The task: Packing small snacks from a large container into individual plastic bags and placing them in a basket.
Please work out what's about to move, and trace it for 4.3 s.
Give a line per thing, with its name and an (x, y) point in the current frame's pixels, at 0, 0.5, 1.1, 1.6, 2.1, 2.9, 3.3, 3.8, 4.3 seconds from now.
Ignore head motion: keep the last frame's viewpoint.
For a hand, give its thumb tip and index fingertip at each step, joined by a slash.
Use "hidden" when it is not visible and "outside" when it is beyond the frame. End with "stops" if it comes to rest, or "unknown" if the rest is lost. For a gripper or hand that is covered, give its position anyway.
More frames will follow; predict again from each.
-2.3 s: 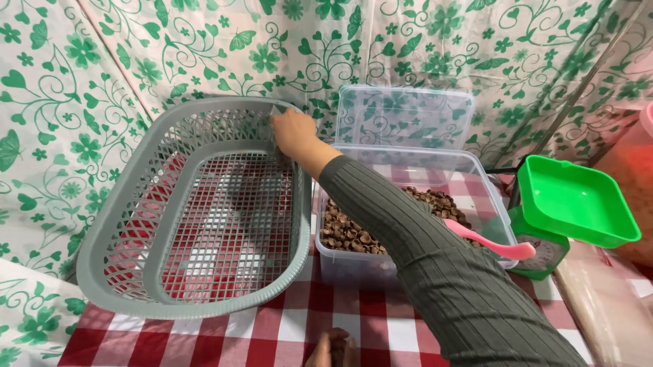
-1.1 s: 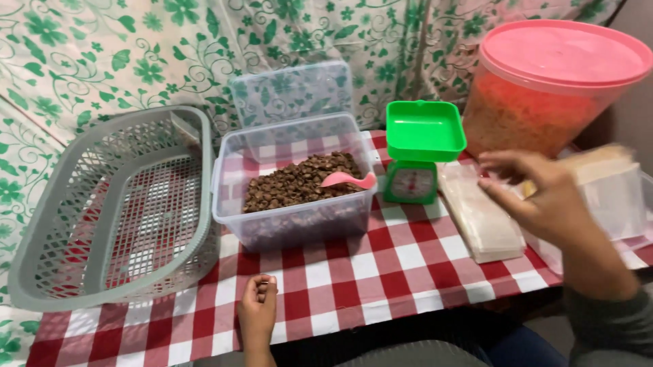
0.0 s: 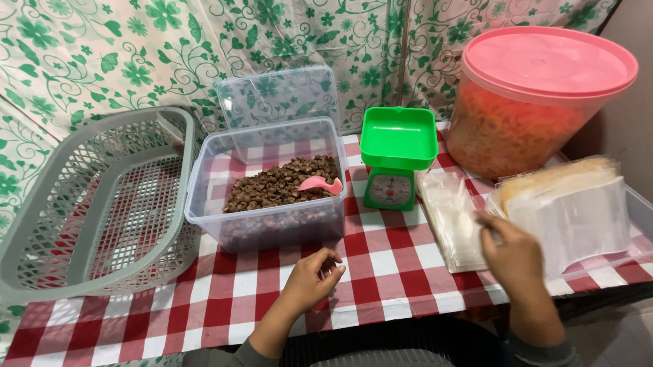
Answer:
clear plastic bag: (456, 224) (344, 260) (342, 272) (345, 274) (348, 275) (343, 259) (333, 265) (340, 265) (347, 264)
left hand: (342, 268)/(339, 266) (358, 287)/(330, 216) (373, 280)/(351, 239) (378, 295)/(357, 246) (376, 296)/(363, 252) (357, 277)/(352, 236) (363, 266)/(368, 253) (347, 265)/(354, 245) (329, 266)/(335, 244)
right hand: (485, 232)/(475, 212) (370, 290)/(358, 285) (372, 275)/(364, 256) (378, 269)/(364, 260) (371, 280)/(365, 253) (369, 261)/(373, 258) (367, 269)/(359, 269) (361, 280)/(358, 257) (366, 277)/(362, 253)

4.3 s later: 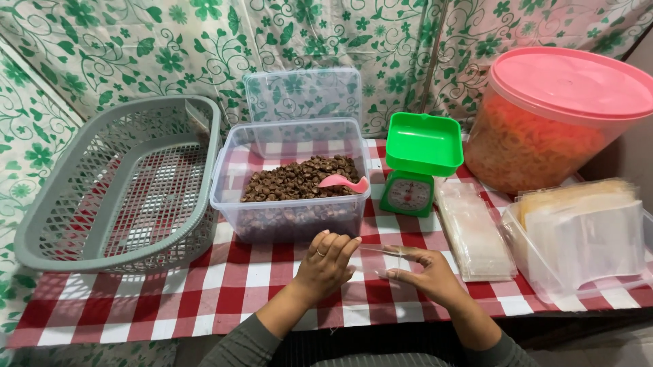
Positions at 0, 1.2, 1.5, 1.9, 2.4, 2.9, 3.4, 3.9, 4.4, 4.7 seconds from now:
left hand: (349, 262)/(357, 241) (343, 264)/(345, 238) (338, 263)/(341, 240) (342, 265)/(335, 240) (331, 261)/(325, 246) (329, 257)/(323, 248) (331, 261)/(327, 259) (323, 252)/(323, 253) (322, 257)/(321, 256) (317, 252)/(320, 256)
right hand: (386, 275)/(383, 252) (393, 273)/(389, 250) (397, 274)/(392, 251) (400, 271)/(394, 250) (394, 272)/(389, 251) (391, 273)/(387, 251) (390, 276)/(384, 256) (389, 276)/(382, 252) (391, 274)/(385, 251) (385, 278)/(379, 254)

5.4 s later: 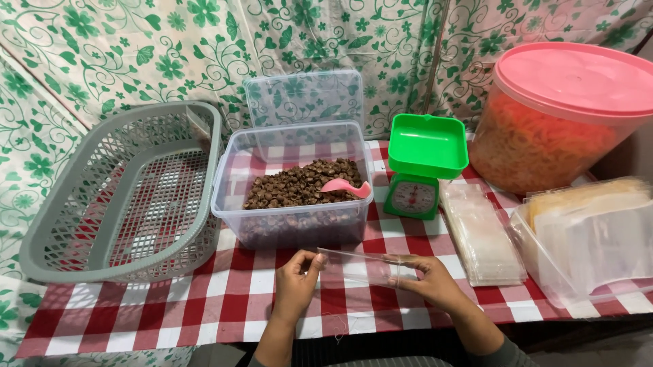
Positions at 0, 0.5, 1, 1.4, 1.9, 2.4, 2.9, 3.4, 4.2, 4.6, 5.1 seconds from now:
left hand: (323, 256)/(324, 265) (318, 263)/(317, 269) (316, 263)/(318, 261) (318, 265)/(319, 265) (319, 262)/(318, 262) (324, 269)/(327, 263) (324, 266)/(325, 268) (316, 268)/(322, 263) (314, 277)/(319, 278) (313, 276)/(315, 276) (317, 283)/(317, 280)
right hand: (388, 284)/(382, 259) (387, 284)/(381, 261) (393, 289)/(382, 266) (392, 289)/(380, 267) (395, 288)/(385, 265) (391, 284)/(385, 262) (390, 283)/(385, 258) (396, 282)/(388, 260) (397, 290)/(386, 267) (396, 288)/(384, 266) (396, 289)/(384, 272)

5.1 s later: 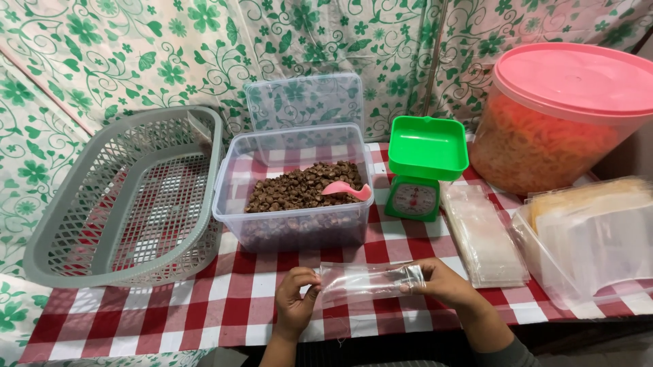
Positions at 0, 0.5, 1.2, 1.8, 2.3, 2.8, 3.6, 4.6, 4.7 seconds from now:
clear plastic bag: (370, 281) (369, 281) (368, 280) (349, 277) (316, 252) (267, 174) (288, 175) (294, 171) (296, 171)
pink plastic spoon: (346, 190) (346, 190) (346, 190) (346, 190) (346, 190) (342, 191) (324, 198) (353, 114) (349, 114)
left hand: (319, 286)/(320, 282) (317, 282)/(317, 283) (315, 281)/(318, 280) (384, 312)/(372, 260) (336, 271)/(325, 227) (288, 161)/(254, 146) (301, 184)/(274, 159) (313, 176)/(283, 146) (315, 177)/(286, 146)
right hand: (399, 291)/(387, 274) (398, 291)/(386, 274) (397, 292)/(387, 275) (376, 283)/(368, 270) (421, 220)/(417, 193) (350, 202)/(347, 192) (329, 192)/(336, 191) (364, 106)/(371, 113) (362, 103)/(370, 112)

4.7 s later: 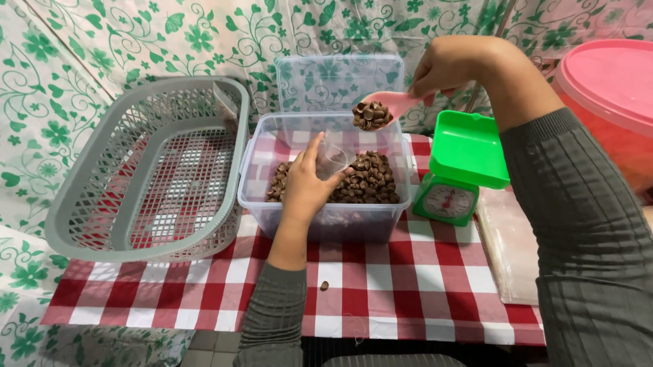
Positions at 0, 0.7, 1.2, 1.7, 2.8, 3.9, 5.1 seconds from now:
pink plastic spoon: (397, 103) (347, 123) (361, 129) (349, 173) (385, 133) (350, 141) (339, 183)
left hand: (350, 170)/(322, 132) (348, 167)/(312, 134) stops
right hand: (414, 92)/(421, 103) (366, 91)/(361, 90) (376, 122)/(376, 130) (363, 165)/(362, 169) (405, 128)/(399, 128) (361, 139)/(363, 144) (340, 184)/(347, 190)

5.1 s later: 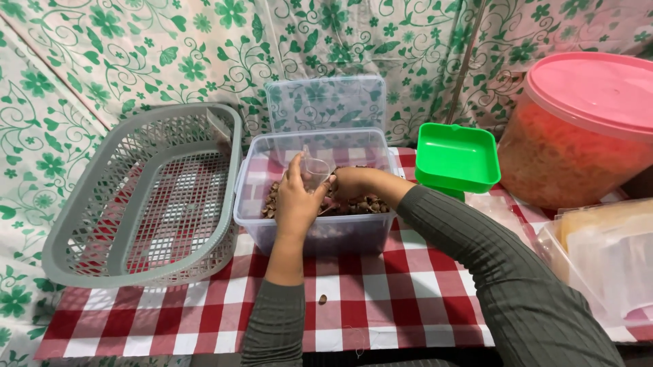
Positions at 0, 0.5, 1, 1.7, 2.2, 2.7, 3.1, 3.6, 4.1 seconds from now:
pink plastic spoon: (332, 198) (338, 158) (366, 129) (331, 140) (343, 174) (334, 187) (328, 196) (335, 164) (352, 132)
right hand: (332, 199)/(339, 204) (352, 158)/(348, 163) (379, 124)/(380, 132) (359, 142)/(360, 149) (357, 172)/(358, 174) (357, 201)/(359, 193) (336, 197)/(341, 202) (349, 165)/(347, 172) (367, 132)/(362, 135)

